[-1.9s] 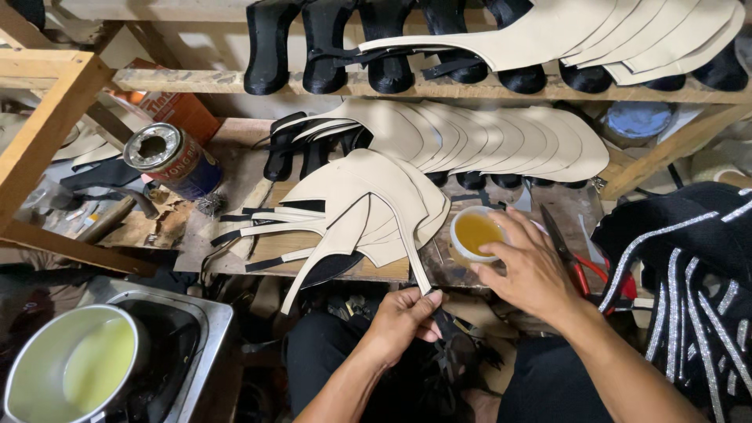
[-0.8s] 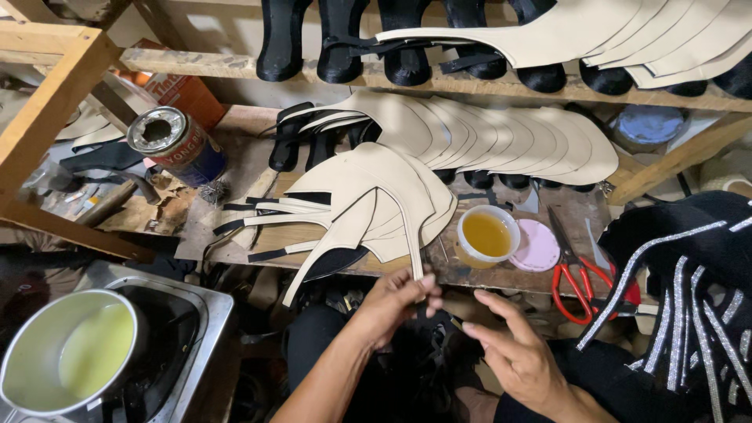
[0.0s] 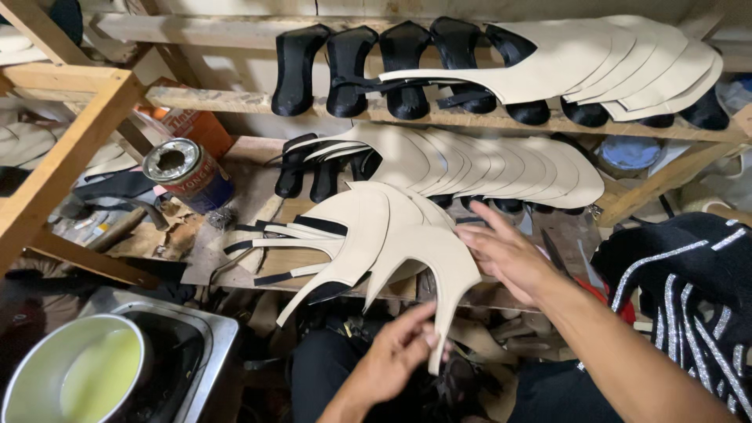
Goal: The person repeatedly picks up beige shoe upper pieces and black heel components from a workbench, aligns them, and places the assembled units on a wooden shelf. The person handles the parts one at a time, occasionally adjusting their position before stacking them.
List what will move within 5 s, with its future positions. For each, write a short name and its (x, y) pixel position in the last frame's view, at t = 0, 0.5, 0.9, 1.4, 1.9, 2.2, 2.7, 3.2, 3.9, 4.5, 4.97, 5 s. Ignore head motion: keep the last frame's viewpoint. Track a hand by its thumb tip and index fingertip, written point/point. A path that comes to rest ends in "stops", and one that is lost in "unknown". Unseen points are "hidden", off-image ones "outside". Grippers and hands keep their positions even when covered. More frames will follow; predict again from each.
beige shoe upper with strap: (432, 249) (411, 260) (467, 47) (533, 51) (541, 58) stops
beige shoe upper with strap: (362, 226) (362, 226) (362, 226) (362, 226) (362, 226) (362, 226) (345, 210) (325, 232) (314, 252) stops
left hand: (434, 339)/(440, 304) (387, 379)/(418, 349) (257, 283)/(228, 243) unknown
right hand: (467, 240)/(473, 208) (410, 229)/(397, 171) (505, 18)/outside (576, 16)/outside (541, 149)/(556, 107) (543, 248)/(541, 218) (496, 297)/(492, 263) (435, 327)/(436, 279) (431, 314)/(431, 276) (478, 287)/(493, 256) (497, 291)/(504, 265) (500, 290)/(508, 270)

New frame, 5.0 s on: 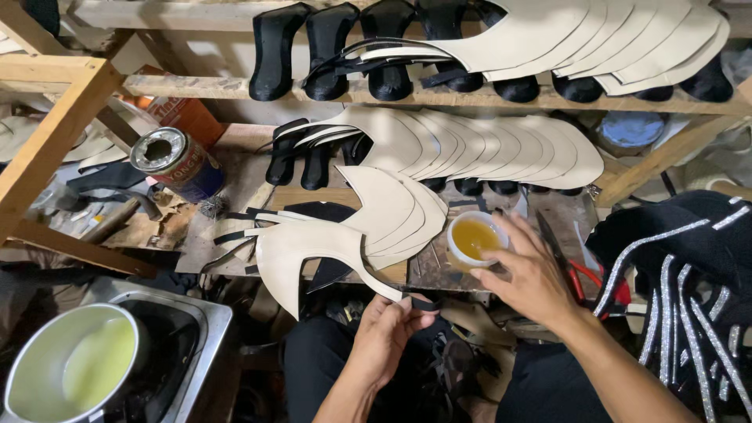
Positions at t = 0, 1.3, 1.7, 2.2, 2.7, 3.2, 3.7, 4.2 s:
beige shoe upper with strap: (303, 241) (307, 239) (308, 239) (293, 236) (423, 256) (406, 188) (463, 13) (489, 29)
left hand: (405, 303)/(414, 294) (410, 299)/(419, 288) (414, 302)/(420, 294) (347, 257)/(358, 251) (427, 344)/(442, 317) (334, 301)/(347, 275) (278, 266)/(270, 233) (333, 234)/(330, 209)
right hand: (477, 274)/(486, 254) (488, 313)/(468, 295) (484, 320)/(458, 306) (473, 315)/(458, 298) (446, 234)/(447, 186) (417, 154)/(405, 74) outside (473, 107)/(475, 64)

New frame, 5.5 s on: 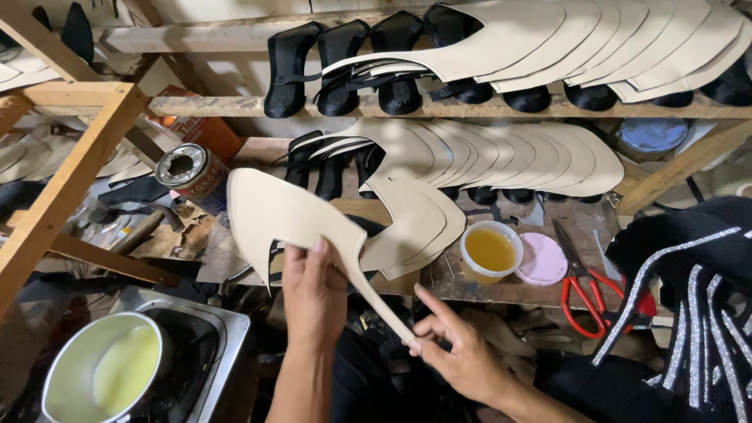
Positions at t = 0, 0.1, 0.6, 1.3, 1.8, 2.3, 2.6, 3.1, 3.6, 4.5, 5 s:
beige shoe upper with strap: (286, 211) (285, 218) (316, 242) (308, 245) (309, 245) (307, 247) (303, 249) (301, 249) (348, 260) (430, 301) (387, 56)
left hand: (324, 245)/(326, 233) (342, 246)/(351, 242) (415, 327)/(423, 337) (419, 312)/(421, 324) (423, 306)/(431, 315) (421, 311)/(427, 319) (414, 312)/(419, 320) (392, 309)/(400, 303) (419, 344)/(420, 323) (409, 325)/(414, 304) (284, 313)/(273, 301)
right hand: (418, 345)/(422, 289) (420, 337)/(426, 285) (436, 347)/(441, 295) (482, 284)/(497, 268) (473, 353)/(457, 329) (474, 346)/(447, 330) (468, 351)/(439, 340) (465, 335)/(450, 317) (404, 293)/(414, 242) (432, 290)/(412, 223) (411, 18)/outside

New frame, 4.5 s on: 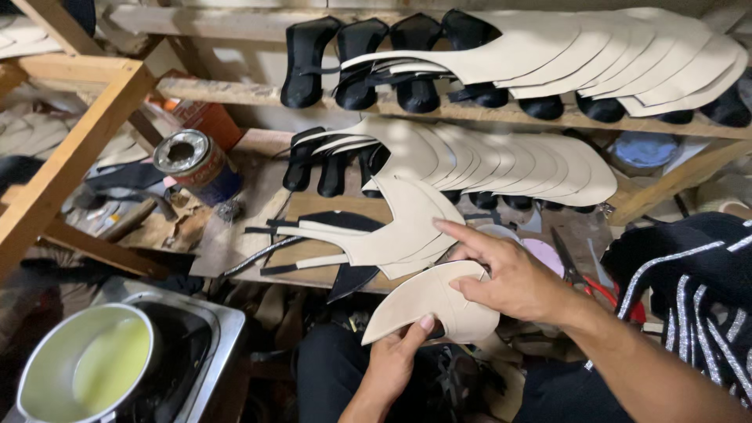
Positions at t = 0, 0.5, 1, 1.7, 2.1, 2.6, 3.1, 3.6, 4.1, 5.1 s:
beige shoe upper with strap: (444, 298) (421, 53) (481, 42) stops
beige shoe upper with strap: (411, 221) (411, 221) (411, 221) (411, 221) (411, 221) (272, 195) (302, 222) (305, 241) (293, 240) (296, 241)
left hand: (426, 320)/(429, 301) (298, 306)/(286, 293) (379, 283)/(375, 271) (388, 253)/(380, 220) (389, 259)/(372, 230) (311, 231)/(317, 221) (342, 244)/(350, 253) (427, 316)/(429, 326) (420, 304)/(422, 314) (424, 305)/(430, 311)
right hand: (459, 285)/(440, 218) (461, 14)/outside outside (519, 279)/(516, 254) (441, 298)/(434, 244) (420, 267)/(417, 226) (422, 319)/(424, 274) (449, 329)/(448, 283) (490, 287)/(503, 264) (468, 332)/(446, 312)

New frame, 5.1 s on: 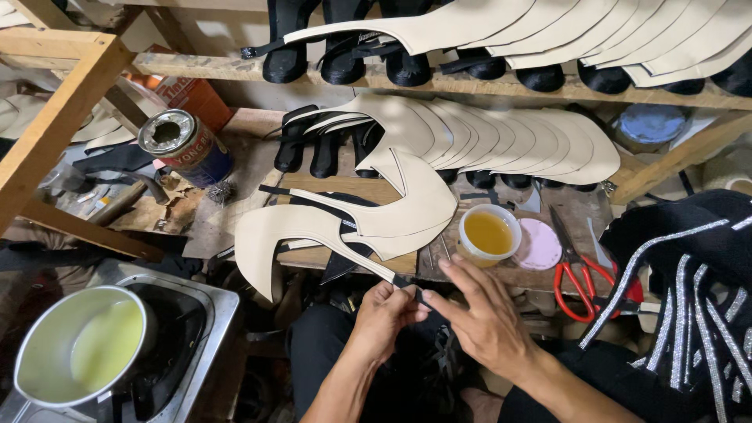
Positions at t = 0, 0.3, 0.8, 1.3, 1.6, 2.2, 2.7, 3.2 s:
beige shoe upper with strap: (282, 223) (278, 223) (273, 223) (257, 228) (299, 246) (320, 239) (386, 242) (321, 13)
left hand: (410, 286)/(416, 293) (406, 285)/(410, 293) (397, 290)/(399, 286) (373, 286)/(359, 256) (422, 338)/(420, 314) (341, 268)/(348, 263) (366, 298)/(363, 281) (302, 304)/(294, 291)
right hand: (452, 313)/(430, 294) (456, 314)/(436, 300) (464, 321)/(441, 301) (444, 299)/(433, 276) (392, 297)/(390, 257) (412, 330)/(414, 257) (398, 242)/(363, 171) outside

